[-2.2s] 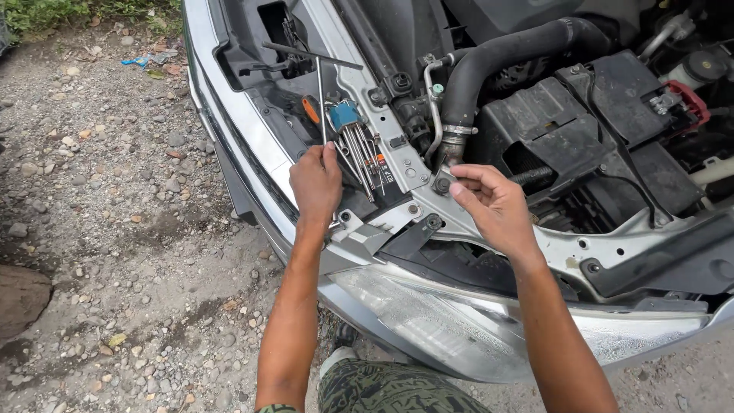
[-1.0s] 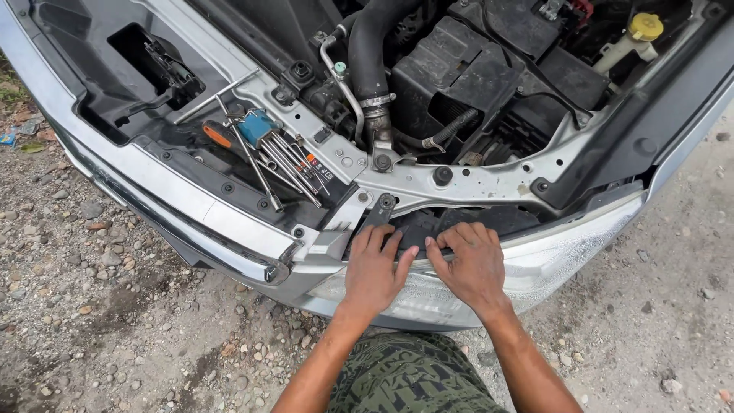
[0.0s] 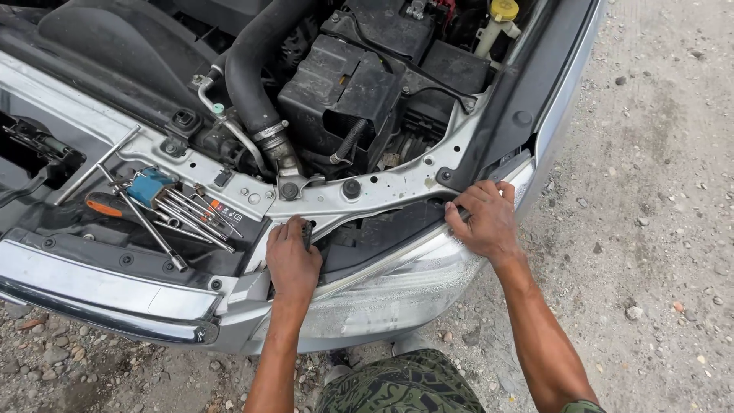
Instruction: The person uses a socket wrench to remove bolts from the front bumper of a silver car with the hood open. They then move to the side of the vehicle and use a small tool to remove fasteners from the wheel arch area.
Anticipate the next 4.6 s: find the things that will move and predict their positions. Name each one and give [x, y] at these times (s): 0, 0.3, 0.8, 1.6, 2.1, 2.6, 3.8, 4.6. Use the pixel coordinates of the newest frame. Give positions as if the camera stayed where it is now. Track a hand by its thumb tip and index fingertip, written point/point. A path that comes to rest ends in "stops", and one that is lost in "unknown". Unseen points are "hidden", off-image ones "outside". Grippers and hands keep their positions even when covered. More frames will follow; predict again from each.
small L-shaped hex key: hidden hidden hidden hidden hidden [218, 218] [229, 210] [464, 304]
left hand: [308, 250]/[303, 221] [305, 247]/[304, 220] [309, 237]/[307, 223] [223, 281]/[210, 275] [81, 206]/[78, 198] [116, 200]/[110, 187] [161, 222]/[153, 202] [462, 310]/[455, 298]
right hand: [447, 208]/[456, 208] [444, 199]/[455, 202] [446, 193]/[459, 198] [298, 237]/[299, 228] [190, 203]/[194, 196] [225, 228]/[229, 214] [236, 221]/[242, 214] [476, 315]/[462, 300]

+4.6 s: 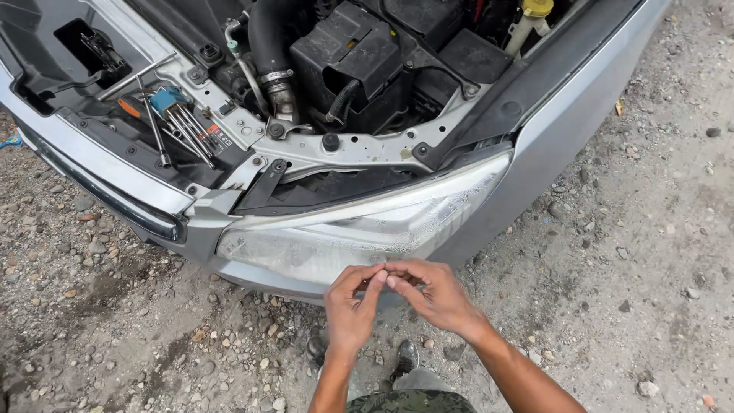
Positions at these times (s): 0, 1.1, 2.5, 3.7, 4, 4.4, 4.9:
small L-shaped hex key: [385, 267] [528, 362] [435, 280] [434, 279] [439, 282] hidden hidden
left hand: [381, 272]/[380, 261] [530, 366]/[524, 357] [470, 247]/[454, 243] [474, 248]/[458, 248] [476, 247]/[460, 246] [472, 250]/[460, 240] [463, 244]/[470, 226]
right hand: [391, 280]/[385, 264] [531, 363]/[517, 350] [428, 266]/[422, 263] [428, 268]/[426, 268] [429, 266]/[422, 262] [424, 264]/[419, 258] [417, 264]/[417, 255]

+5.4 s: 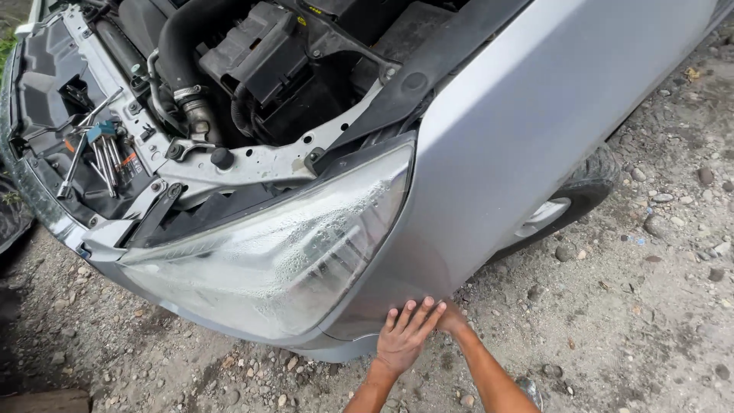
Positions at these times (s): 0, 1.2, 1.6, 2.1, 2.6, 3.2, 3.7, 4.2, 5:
left hand: [416, 324]/[441, 306] [426, 319]/[435, 310] [426, 327]/[435, 309] [436, 350]/[436, 323] [421, 352]/[428, 333] [410, 343]/[422, 329] [393, 345]/[410, 329] [403, 349]/[413, 332] [409, 355]/[413, 338]
right hand: [422, 305]/[423, 300] [416, 304]/[417, 292] [425, 298]/[425, 285] [443, 294]/[439, 295] [437, 291]/[434, 288] [439, 297]/[432, 291] [439, 297]/[437, 295] [432, 296]/[429, 290] [432, 300]/[427, 299]

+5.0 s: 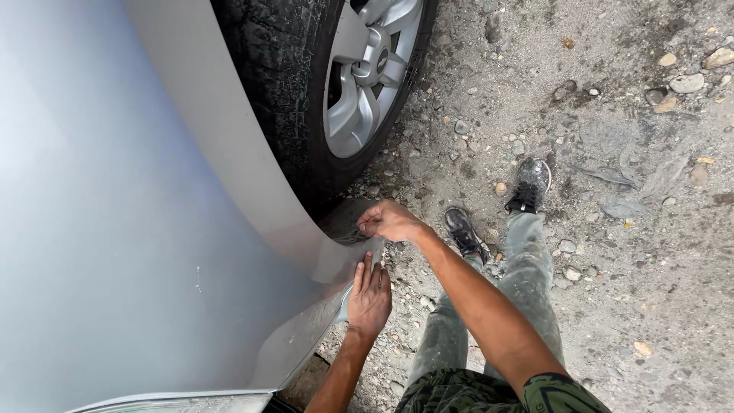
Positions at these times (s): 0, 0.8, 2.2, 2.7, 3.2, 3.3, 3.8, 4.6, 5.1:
left hand: [386, 286]/[380, 267] [385, 288]/[382, 266] [369, 293]/[367, 287] [369, 292]/[367, 287] [369, 293]/[367, 288] [369, 293]/[368, 288] [367, 295]/[366, 289] [368, 296]/[367, 291] [365, 292]/[363, 286]
right hand: [362, 229]/[360, 228] [371, 227]/[363, 225] [366, 235]/[357, 231] [372, 232]/[364, 227] [362, 231]/[364, 228] [366, 230]/[359, 224] [360, 233]/[356, 227] [364, 235]/[363, 231] [374, 217]/[371, 213]

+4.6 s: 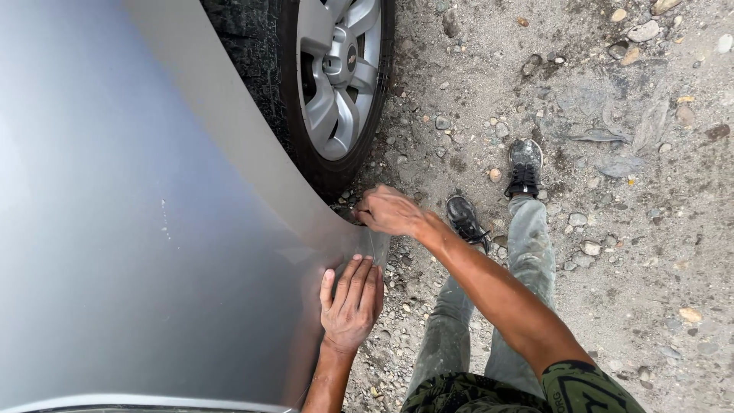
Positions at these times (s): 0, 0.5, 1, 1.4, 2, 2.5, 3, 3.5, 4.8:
small L-shaped hex key: [354, 212] [360, 217] hidden hidden hidden [403, 183] [389, 191] [379, 197] hidden
left hand: [376, 272]/[374, 265] [372, 269]/[368, 262] [378, 207]/[371, 201] [371, 198]/[364, 194] [372, 198]/[361, 178] [384, 200]/[376, 189] [388, 188]/[390, 180] [366, 209]/[370, 197] [374, 216]/[372, 211]
right hand: [360, 218]/[359, 216] [369, 206]/[365, 204] [381, 199]/[370, 201] [375, 193]/[371, 199] [358, 191]/[351, 193] [377, 187]/[370, 176] [401, 199]/[404, 200] [389, 173]/[388, 174] [365, 172]/[365, 174]

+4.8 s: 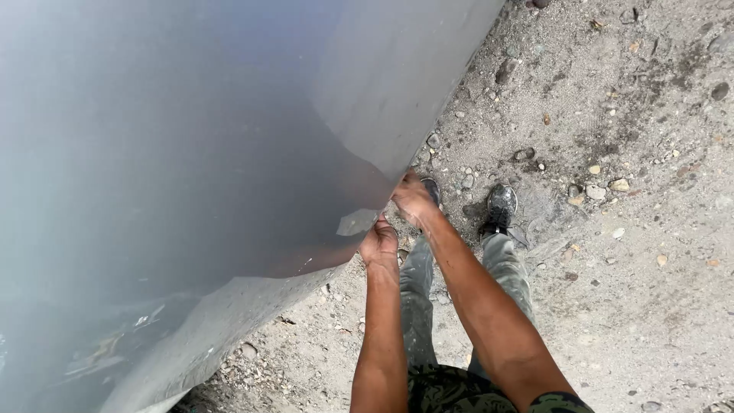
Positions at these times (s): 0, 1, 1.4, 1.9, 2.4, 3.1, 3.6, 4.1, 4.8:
small L-shaped hex key: hidden [369, 185] [365, 180] [367, 177] [362, 178] [371, 179] [358, 174] [367, 178] [366, 180]
left hand: [355, 209]/[355, 202] [367, 183]/[367, 186] [366, 190]/[362, 189] [366, 183]/[361, 186] [367, 180]/[357, 179] [361, 187]/[359, 191] [366, 188]/[357, 194] [362, 189]/[358, 192] [356, 192]/[353, 196]
right hand: [380, 175]/[377, 174] [374, 174]/[369, 172] [371, 172]/[371, 171] [375, 174]/[369, 167] [368, 169]/[367, 167] [384, 177]/[376, 170] [370, 172]/[362, 165] [374, 172]/[371, 160] [377, 172]/[372, 161]

